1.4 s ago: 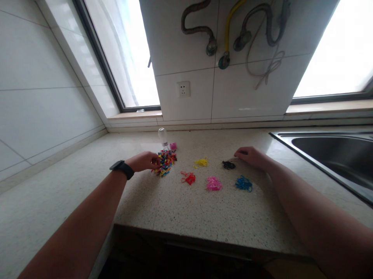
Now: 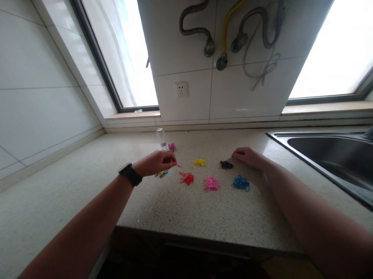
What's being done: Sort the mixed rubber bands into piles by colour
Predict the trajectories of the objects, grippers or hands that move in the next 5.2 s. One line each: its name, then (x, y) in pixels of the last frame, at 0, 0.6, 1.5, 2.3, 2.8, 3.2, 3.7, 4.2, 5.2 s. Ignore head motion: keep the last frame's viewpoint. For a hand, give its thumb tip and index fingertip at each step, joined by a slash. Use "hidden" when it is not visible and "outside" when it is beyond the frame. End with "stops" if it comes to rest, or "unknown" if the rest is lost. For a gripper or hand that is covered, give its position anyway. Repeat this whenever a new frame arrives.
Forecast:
red rubber band: (178, 166) (182, 173) (185, 178) hidden hidden hidden hidden hidden hidden
left hand: (176, 165)/(175, 166) (181, 172)/(183, 172) (180, 181)/(186, 177) (192, 188)/(201, 179) (190, 185)/(196, 180) (191, 184)/(197, 178) (211, 207)/(213, 203) (224, 239)/(214, 231) (223, 239)/(214, 232)
right hand: (233, 155)/(233, 158) (233, 155)/(233, 158) (232, 155)/(232, 158) (232, 156)/(232, 158) (232, 156)/(232, 158) (232, 156)/(232, 158) (232, 155)/(232, 158) (229, 153)/(229, 155) (167, 171)/(169, 170)

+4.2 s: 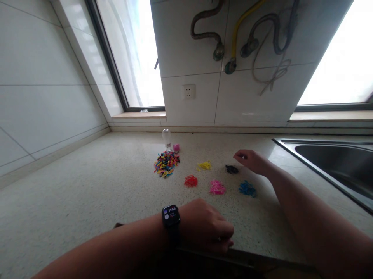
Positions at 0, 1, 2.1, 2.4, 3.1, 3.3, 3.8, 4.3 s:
black rubber band: hidden hidden (239, 163) (240, 173) (224, 179) (221, 182) (219, 185) (236, 174)
yellow rubber band: hidden hidden (240, 164) (242, 174) (225, 179) (221, 182) (217, 186) (217, 188)
left hand: (230, 246)/(219, 237) (229, 245)/(219, 237) (225, 243)/(218, 238) (225, 242)/(218, 239) (221, 209)/(223, 206) (216, 191)/(215, 183) (217, 189)/(215, 187) (216, 190)/(214, 188)
right hand: (235, 157)/(235, 159) (172, 172)/(173, 171) (242, 166)/(244, 168) (246, 175)/(246, 176) (227, 180)/(227, 179) (224, 183)/(223, 183) (223, 187)/(222, 187) (240, 178)/(240, 178)

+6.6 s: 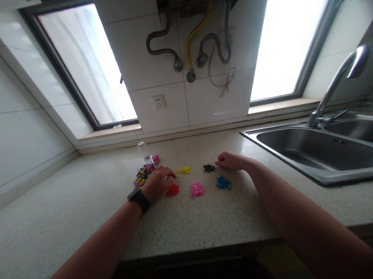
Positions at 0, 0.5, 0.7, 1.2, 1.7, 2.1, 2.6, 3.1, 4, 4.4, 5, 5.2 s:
black rubber band: (148, 194) (148, 194) (148, 194) (148, 194) (148, 194) (148, 194) (148, 194) (148, 194) (178, 164) (212, 148) (210, 166) hidden
left hand: (170, 177)/(176, 178) (175, 178)/(181, 175) (174, 177)/(179, 177) (176, 178)/(181, 175) (176, 175)/(182, 173) (207, 212)/(211, 219) (218, 244)/(218, 242) (218, 247)/(214, 242) (216, 247)/(213, 242) (213, 244)/(213, 244) stops
right hand: (215, 165)/(223, 168) (215, 165)/(223, 167) (215, 165)/(223, 168) (216, 165)/(222, 168) (215, 164)/(222, 168) (214, 164)/(223, 167) (206, 161)/(209, 164) (158, 193)/(157, 190) (181, 165)/(185, 165) (212, 151)/(215, 155) (210, 166)/(212, 166) (210, 159)/(213, 163)

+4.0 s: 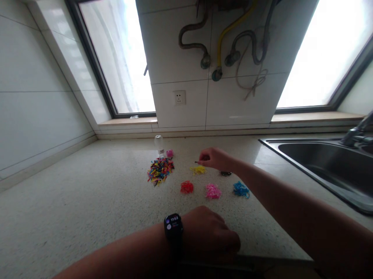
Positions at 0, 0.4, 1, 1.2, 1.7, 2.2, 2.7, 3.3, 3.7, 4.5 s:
black rubber band: (196, 162) (233, 152) (227, 169) hidden hidden hidden hidden hidden hidden hidden
left hand: (236, 255)/(231, 249) (232, 252)/(231, 252) (231, 250)/(232, 253) (231, 251)/(232, 253) (231, 249)/(233, 250) (172, 160)/(175, 160) (149, 163)/(152, 160) (148, 163)/(148, 163) (151, 161)/(150, 160) (168, 159)/(168, 159)
right hand: (199, 164)/(202, 164) (233, 155)/(234, 159) (227, 170)/(228, 170) (228, 163)/(230, 167) (231, 161)/(231, 165) (231, 162)/(232, 166) (230, 163)/(231, 167) stops

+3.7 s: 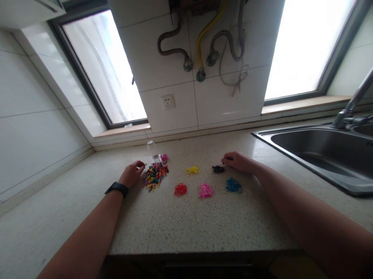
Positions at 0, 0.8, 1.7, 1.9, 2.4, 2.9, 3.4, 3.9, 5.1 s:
blue rubber band: hidden (160, 162) (222, 187) (222, 187) (222, 186) (225, 183) hidden hidden hidden
red rubber band: hidden hidden hidden hidden hidden hidden hidden (156, 180) (175, 170)
left hand: (145, 167)/(145, 167) (160, 164)/(160, 163) (216, 205)/(220, 183) (198, 188)/(204, 177) (161, 161)/(164, 162) (144, 165)/(147, 166) stops
right hand: (222, 161)/(224, 165) (221, 162)/(223, 165) (222, 162)/(223, 165) (221, 163)/(222, 165) (219, 186)/(218, 186) (221, 181)/(223, 183) (195, 175)/(195, 176) (162, 184)/(160, 184) (176, 168)/(175, 169)

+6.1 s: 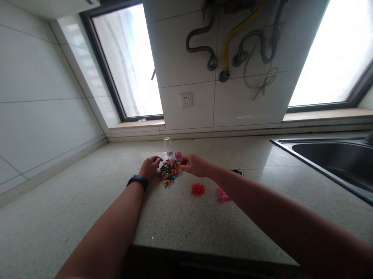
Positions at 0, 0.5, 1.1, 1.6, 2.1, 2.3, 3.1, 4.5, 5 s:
yellow rubber band: (181, 167) (209, 168) hidden hidden hidden hidden hidden hidden hidden
red rubber band: hidden hidden hidden hidden (175, 182) (174, 180) (198, 187) hidden hidden
left hand: (160, 159)/(162, 161) (160, 160)/(163, 162) (160, 159)/(163, 161) (178, 180)/(172, 181) (175, 183)/(174, 182) (176, 181)/(174, 181) (198, 186)/(197, 186) (160, 159)/(161, 164) (160, 158)/(161, 164)
right hand: (183, 167)/(182, 168) (213, 162)/(210, 163) (242, 160)/(238, 161) (243, 159)/(239, 161) (242, 159)/(239, 161) (241, 160)/(238, 162) (241, 162)/(238, 164) (240, 163)/(237, 165) (226, 161)/(221, 161)

